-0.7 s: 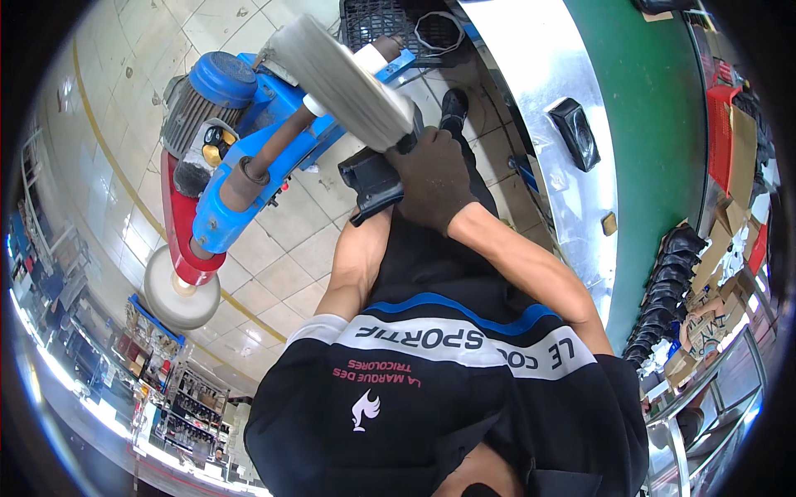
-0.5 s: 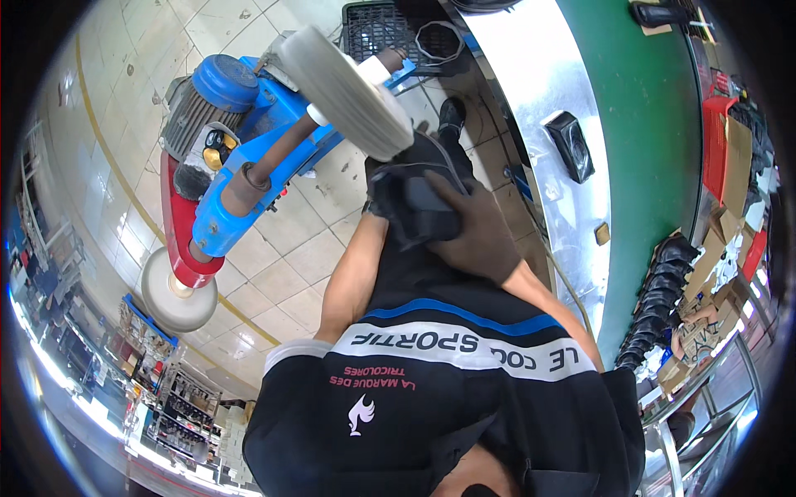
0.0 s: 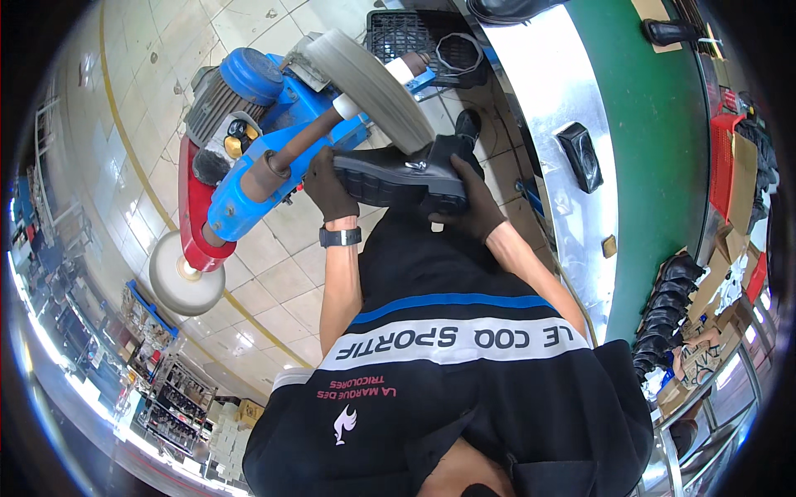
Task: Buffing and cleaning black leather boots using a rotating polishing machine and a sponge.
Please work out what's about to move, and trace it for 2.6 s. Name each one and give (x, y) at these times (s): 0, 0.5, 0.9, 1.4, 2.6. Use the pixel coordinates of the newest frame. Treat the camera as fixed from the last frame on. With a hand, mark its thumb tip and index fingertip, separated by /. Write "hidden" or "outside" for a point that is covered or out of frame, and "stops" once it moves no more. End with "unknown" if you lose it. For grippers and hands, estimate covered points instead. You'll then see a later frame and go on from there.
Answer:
black leather ankle boot: (408, 174) (472, 189) (443, 196) (434, 194) (464, 185)
left hand: (325, 151)/(338, 154) (482, 191)/(478, 175) (383, 158)/(386, 150) (386, 147)/(403, 144) (416, 156)/(434, 141)
right hand: (456, 160)/(436, 173) (423, 190)/(421, 160) (453, 194)/(438, 190) (440, 182)/(429, 182) (471, 210)/(493, 149)

